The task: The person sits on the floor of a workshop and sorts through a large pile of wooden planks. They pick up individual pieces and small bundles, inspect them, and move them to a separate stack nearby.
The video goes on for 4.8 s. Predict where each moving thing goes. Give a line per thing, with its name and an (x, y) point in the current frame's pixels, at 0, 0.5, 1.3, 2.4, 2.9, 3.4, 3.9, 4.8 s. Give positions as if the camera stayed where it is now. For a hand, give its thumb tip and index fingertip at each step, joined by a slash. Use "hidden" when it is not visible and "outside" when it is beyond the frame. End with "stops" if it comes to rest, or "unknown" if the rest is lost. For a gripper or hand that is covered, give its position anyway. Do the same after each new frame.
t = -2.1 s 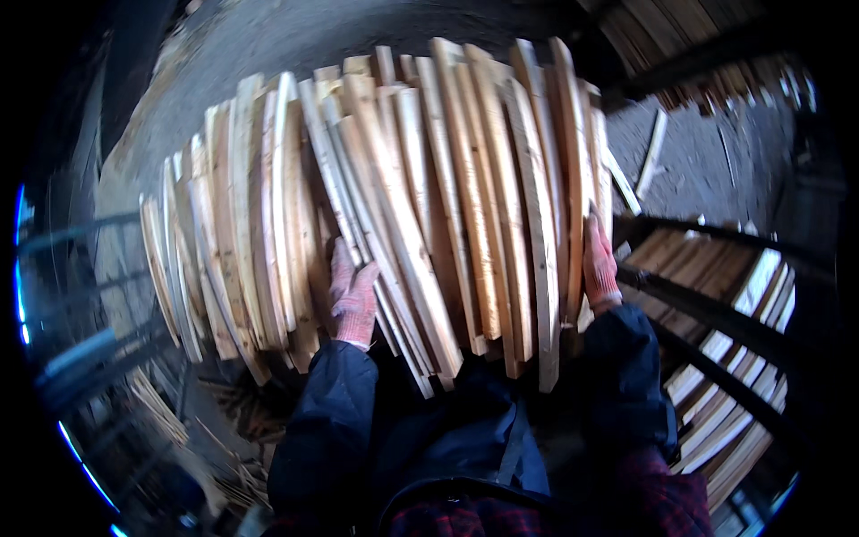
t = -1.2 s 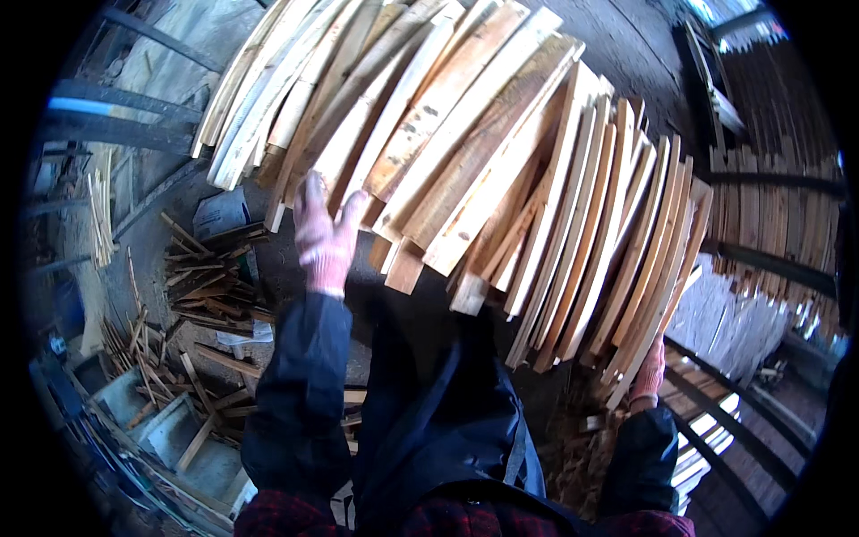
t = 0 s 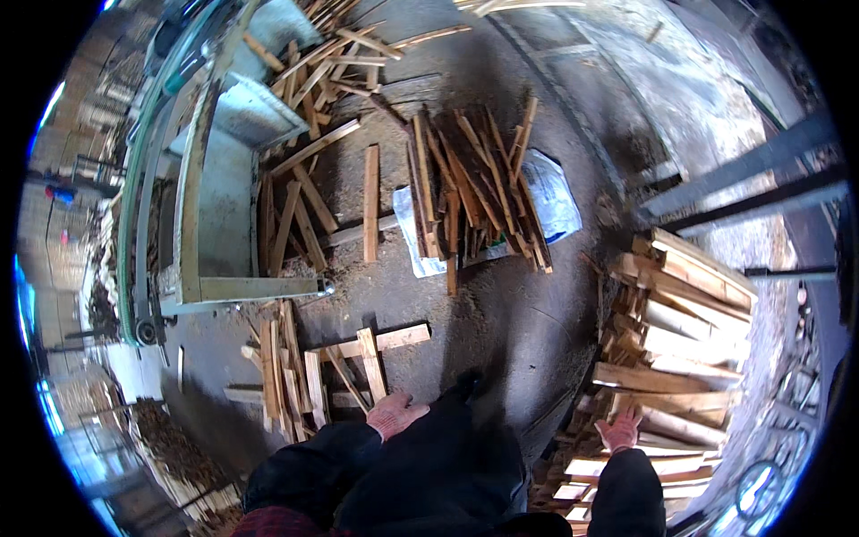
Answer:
light wooden plank: (372, 203) (372, 203) (372, 203) (406, 198) (395, 208) (398, 208) (384, 237) (385, 216)
thin dark bark strip: hidden hidden (292, 219) (292, 219) (292, 219) (298, 220) (331, 179) (449, 177)
pale wooden slat: (285, 228) (285, 228) (285, 228) (285, 228) (285, 228) (285, 228) (285, 228) (342, 223)
left hand: (426, 409)/(412, 400) (463, 398)/(464, 380) (362, 234)/(356, 239) (361, 218)/(354, 226) (330, 262)/(315, 271) (321, 245)/(319, 255) (352, 221)/(351, 228) (320, 226)/(312, 226)
right hand: (596, 423)/(626, 404) (549, 403)/(558, 412) (461, 273)/(472, 290) (382, 200)/(388, 208) (372, 220)/(379, 228) (373, 224)/(382, 232) (368, 248)/(389, 257) (370, 242)/(386, 244)

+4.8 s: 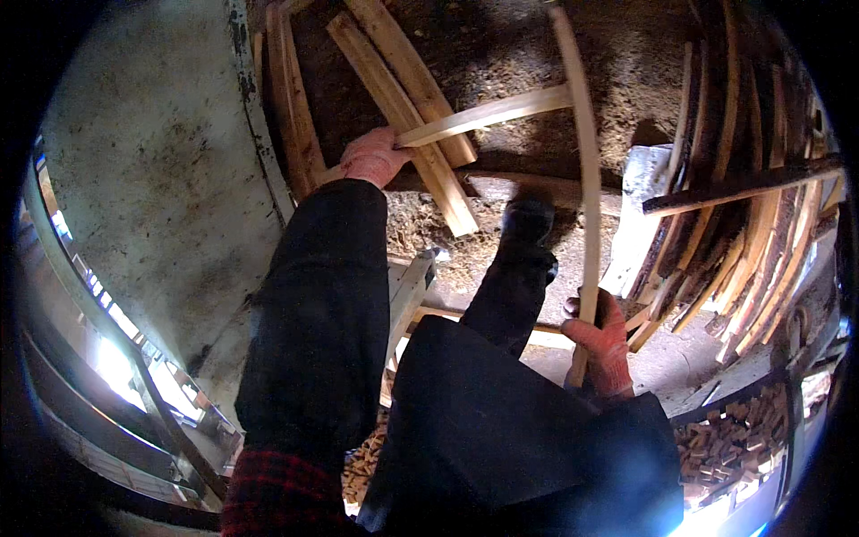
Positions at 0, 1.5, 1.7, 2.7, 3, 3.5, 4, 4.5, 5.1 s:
light wooden plank: (591, 195) (553, 109) (512, 101) (465, 83) (465, 83) (465, 83) (465, 83) (465, 83) hidden
pale wooden slat: (463, 121) (469, 102) (469, 102) hidden hidden hidden hidden hidden hidden
small bundle of wooden planks: (293, 107) (301, 122) (298, 107) (388, 84) (404, 93) (406, 101) (407, 97) (424, 107) (452, 112)
long pale wooden plank: outside outside outside outside outside outside outside (463, 18) (481, 49)
left hand: (419, 153)/(396, 137) (315, 153)/(294, 147) (321, 140)/(285, 138) (412, 140)/(386, 134) (449, 118)/(399, 119) (446, 116)/(394, 115) (450, 114)/(400, 115) (409, 117)/(411, 121) (427, 120)/(440, 120)
right hand: (566, 321)/(582, 286) (518, 223)/(529, 198) (500, 195)/(518, 170) (458, 166)/(468, 138) outside outside outside (500, 94)/(524, 91) (498, 94)/(483, 101)

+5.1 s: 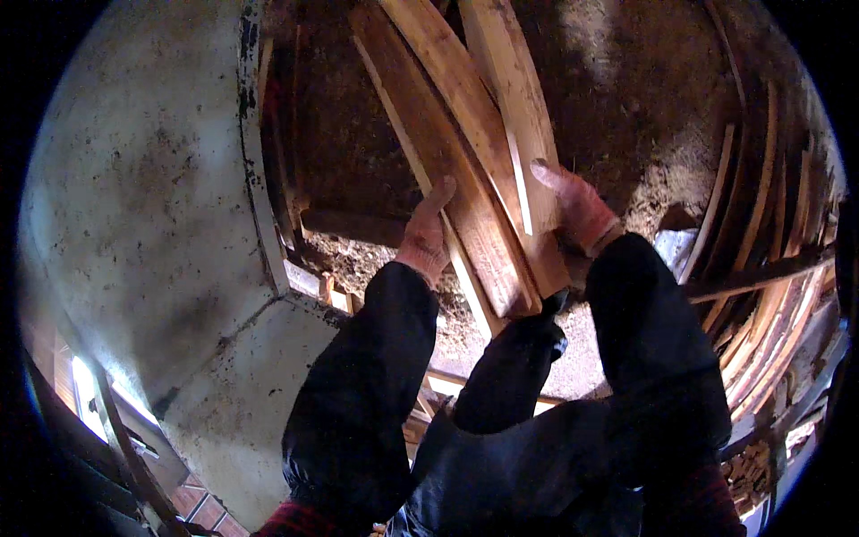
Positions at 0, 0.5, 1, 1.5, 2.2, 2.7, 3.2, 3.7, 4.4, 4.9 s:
small bundle of wooden planks: (470, 168) (566, 362) (608, 378) (624, 455) outside (751, 517) (751, 517) (751, 517) hidden hidden
long pale wooden plank: (517, 101) (639, 305) (665, 385) (660, 474) outside outside hidden hidden hidden hidden
left hand: (446, 176)/(456, 176) (534, 418)/(560, 396) (613, 399)/(620, 385) (587, 523)/(591, 479) outside outside/(673, 531) outside outside unknown
right hand: (535, 159)/(511, 162) (641, 495)/(609, 426) (697, 448)/(659, 423) outside/(687, 468) outside outside/(635, 536) outside outside unknown

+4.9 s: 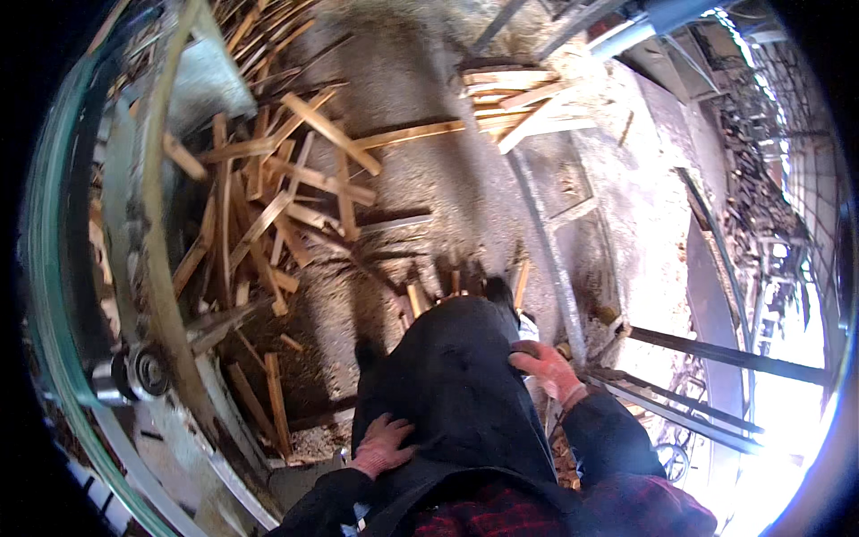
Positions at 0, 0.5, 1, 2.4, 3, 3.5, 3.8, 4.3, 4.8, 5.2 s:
bundle of tan wooden planks: (331, 133) (331, 133) (331, 133) (343, 168) (345, 191) (366, 181) (385, 164) (384, 172) (384, 190) (384, 190)
tan wooden plank: (319, 181) (319, 181) (319, 181) (316, 180) (327, 194) (353, 184) (377, 154) hidden hidden hidden
long narrow wooden plank: (409, 133) (409, 133) (409, 133) (409, 133) (409, 133) (403, 142) (412, 177) (396, 196) hidden hidden
yellowish wooden plank: hidden hidden hidden hidden hidden hidden (317, 159) (317, 159) (334, 164) (390, 153)
left hand: (418, 448)/(415, 424) (459, 381)/(451, 387) (522, 383)/(531, 390) (341, 195)/(339, 196) (365, 221)/(350, 218) (383, 217)/(368, 213) (404, 199)/(389, 198) (346, 184)/(333, 181) (360, 198)/(342, 190) (320, 161)/(303, 146)
right hand: (517, 361)/(516, 352) (542, 246)/(544, 251) (503, 152)/(502, 160) (364, 216)/(364, 198) (391, 187)/(391, 170) (420, 151)/(424, 146) (413, 171)/(409, 174) (382, 191)/(393, 187) (390, 181)/(391, 183) (384, 196)/(390, 186)

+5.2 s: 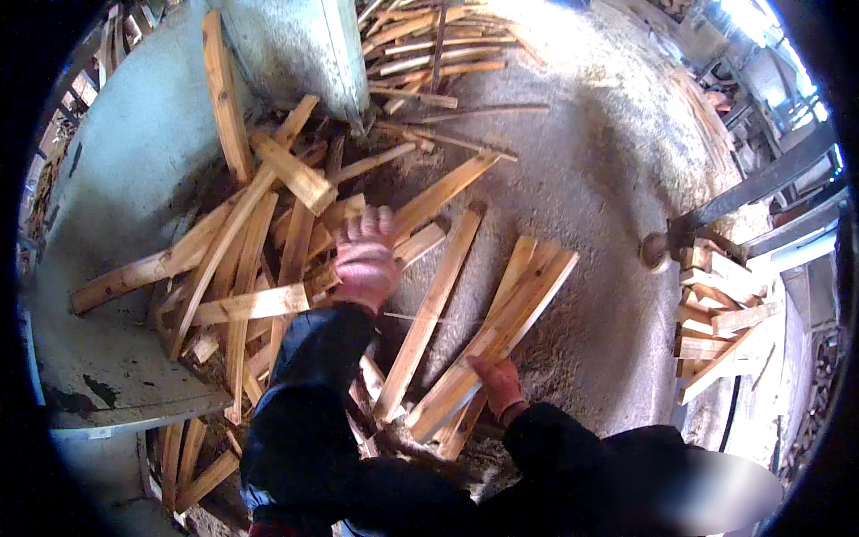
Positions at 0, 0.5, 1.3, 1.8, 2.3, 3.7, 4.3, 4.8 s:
flat wooden plank: (432, 306) (432, 306) (437, 338) (392, 359) stops
orange-brown wooden plank: (423, 205) (458, 360) hidden hidden hidden hidden hidden hidden
pale rough-cut plank: (248, 305) (248, 305) (263, 306) (104, 456) (217, 501) stops
long brown wooden plank: (295, 248) (295, 248) (295, 248) (476, 344) (494, 362) (451, 347) hidden hidden
knotty wooden plank: (224, 97) (224, 97) (224, 97) (224, 97) (309, 227) (484, 375) hidden hidden
dark bark-edged plank: (318, 380) (318, 380) (318, 380) (318, 380) (318, 380) (291, 348) (256, 496) outside
left hand: (387, 261)/(373, 219) (414, 379)/(385, 341) (301, 316)/(277, 287) (239, 218)/(256, 201) (320, 281)/(311, 261) (314, 370)/(275, 348) outside outside
right hand: (461, 364)/(477, 350) (476, 349)/(487, 345) (466, 345)/(502, 306) (457, 378)/(448, 343) (490, 376)/(474, 357) (487, 337)/(509, 312) (424, 338)/(432, 314) (435, 324)/(443, 295)

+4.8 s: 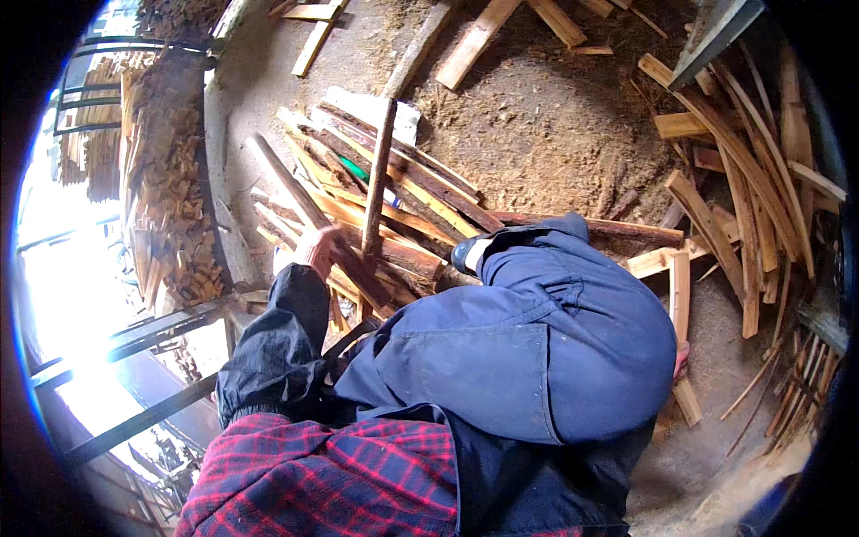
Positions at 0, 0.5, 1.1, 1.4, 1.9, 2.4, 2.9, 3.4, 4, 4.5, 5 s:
bundle of tan wooden planks: (641, 354) (641, 354) (641, 354) (641, 354) (641, 354) (641, 354) (641, 354) (652, 358) (653, 375) (725, 480) (647, 494)
long pale wooden board: (751, 305) (751, 305) (684, 276) (662, 288) (662, 288) (662, 288) (662, 288) (641, 297) hidden hidden hidden
pair of light wooden planks: hidden (752, 170) (752, 170) (752, 170) hidden (807, 226) (753, 281) (686, 382) (676, 394) hidden hidden
left hand: (330, 230)/(328, 228) (655, 222)/(680, 174) (619, 226)/(635, 202) (724, 187)/(747, 147) (816, 237)/(837, 213) (798, 219)/(814, 204) (738, 268)/(742, 245) (670, 338)/(666, 322) (663, 362)/(663, 349) (722, 500)/(763, 480) (640, 423)/(695, 434)
right hand: (670, 331)/(683, 342) (663, 331)/(685, 345) (667, 331)/(682, 347) (666, 327)/(680, 347) (665, 328)/(678, 345) (667, 322)/(680, 340) (671, 331)/(681, 350) (625, 403)/(626, 371) (633, 407)/(636, 372) (703, 517)/(725, 492) (636, 469)/(642, 446)

